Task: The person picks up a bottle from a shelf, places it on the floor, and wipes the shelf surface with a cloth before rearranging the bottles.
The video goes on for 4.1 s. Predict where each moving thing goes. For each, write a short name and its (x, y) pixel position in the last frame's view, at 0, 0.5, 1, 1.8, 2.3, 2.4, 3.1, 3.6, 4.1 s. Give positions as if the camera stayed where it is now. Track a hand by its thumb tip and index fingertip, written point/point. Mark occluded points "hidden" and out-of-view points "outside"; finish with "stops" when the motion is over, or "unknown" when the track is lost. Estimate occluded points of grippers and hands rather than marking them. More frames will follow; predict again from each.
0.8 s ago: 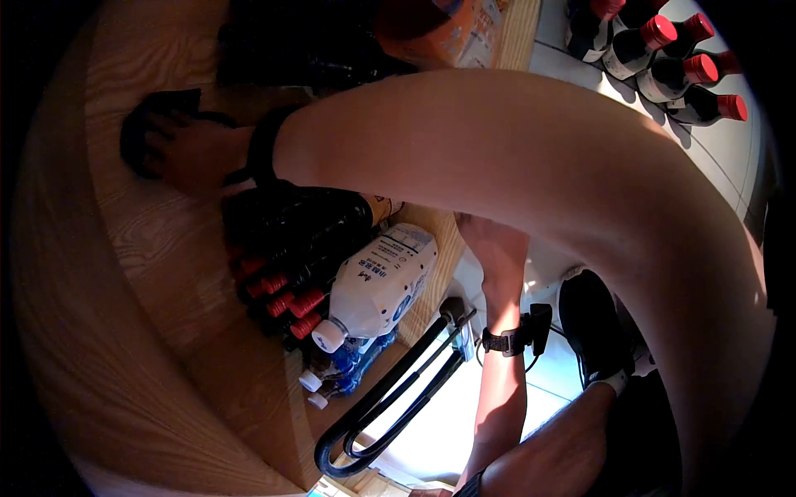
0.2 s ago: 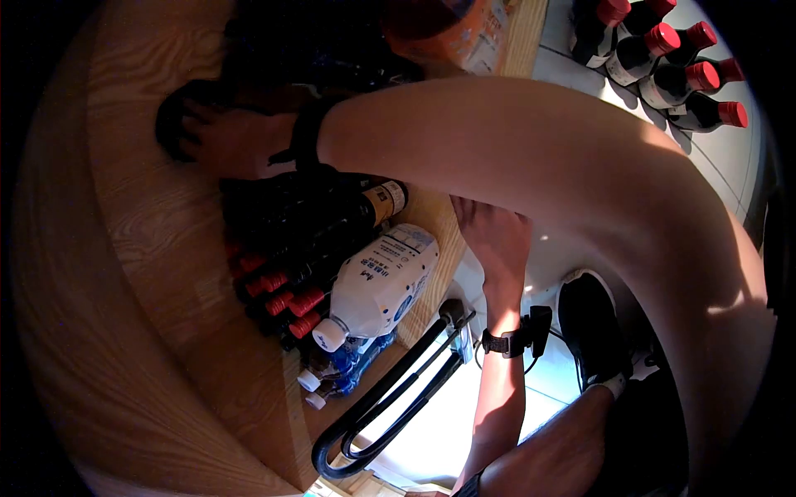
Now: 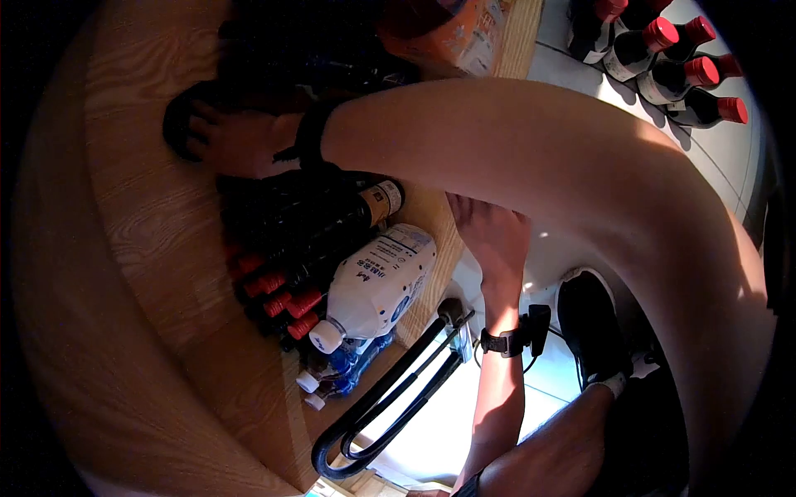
dark cleaning cloth: (187, 117) (205, 119) (228, 120) (276, 118) (285, 118) (267, 120) (244, 130) (282, 118) (288, 118)
right hand: (203, 159)/(184, 131) (229, 152)/(217, 136) (249, 148)/(231, 128) (293, 136)/(282, 127) (297, 143)/(280, 135) (284, 152)/(263, 144) (273, 150)/(253, 146) (306, 139)/(295, 135) (312, 139)/(305, 137)

